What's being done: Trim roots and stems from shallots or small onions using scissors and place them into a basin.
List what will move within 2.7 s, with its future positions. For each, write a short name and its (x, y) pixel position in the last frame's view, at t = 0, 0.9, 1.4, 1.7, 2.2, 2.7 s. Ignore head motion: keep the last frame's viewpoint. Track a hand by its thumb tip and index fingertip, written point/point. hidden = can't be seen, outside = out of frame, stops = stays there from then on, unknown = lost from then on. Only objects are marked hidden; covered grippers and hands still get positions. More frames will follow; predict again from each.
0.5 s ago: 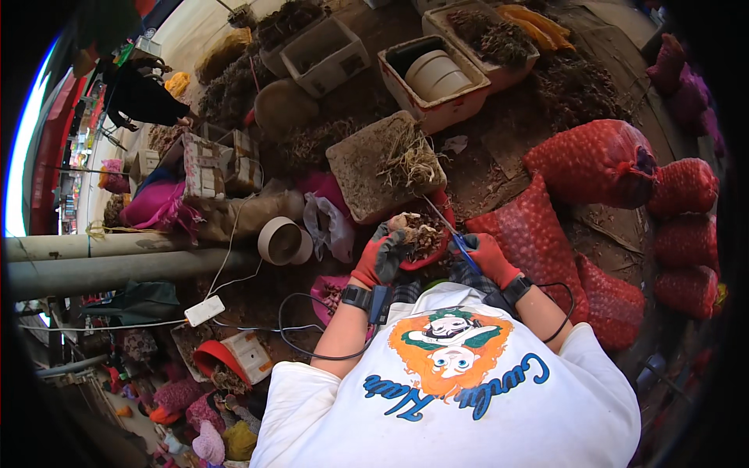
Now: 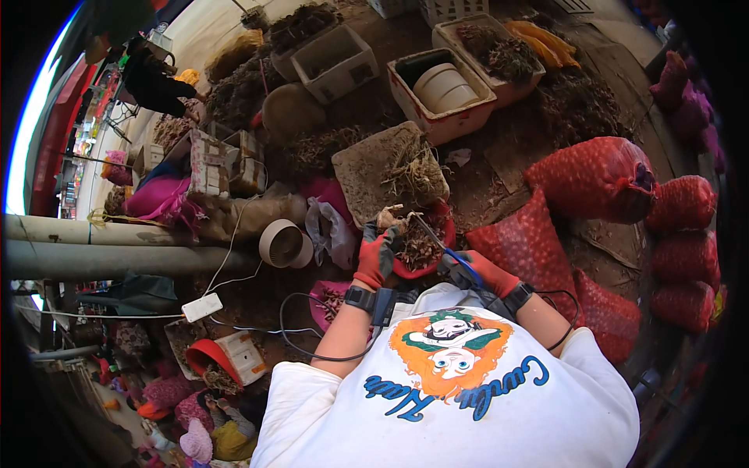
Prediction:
blue-handled scissors: (448, 252) (410, 202) (421, 200) (406, 205) (413, 185) (392, 187)
small bunch of shallots: (390, 219) (404, 223) (394, 221) (389, 218) (381, 207) (376, 210)
left hand: (390, 230)/(386, 217) (399, 237)/(395, 224) (379, 223)/(388, 219) (387, 218)/(384, 219) (361, 199)/(369, 199) (377, 212)/(383, 202)
right hand: (449, 261)/(442, 267) (402, 242)/(397, 228) (411, 212)/(405, 207) (401, 215)/(400, 208) (404, 189)/(396, 192) (390, 193)/(385, 201)

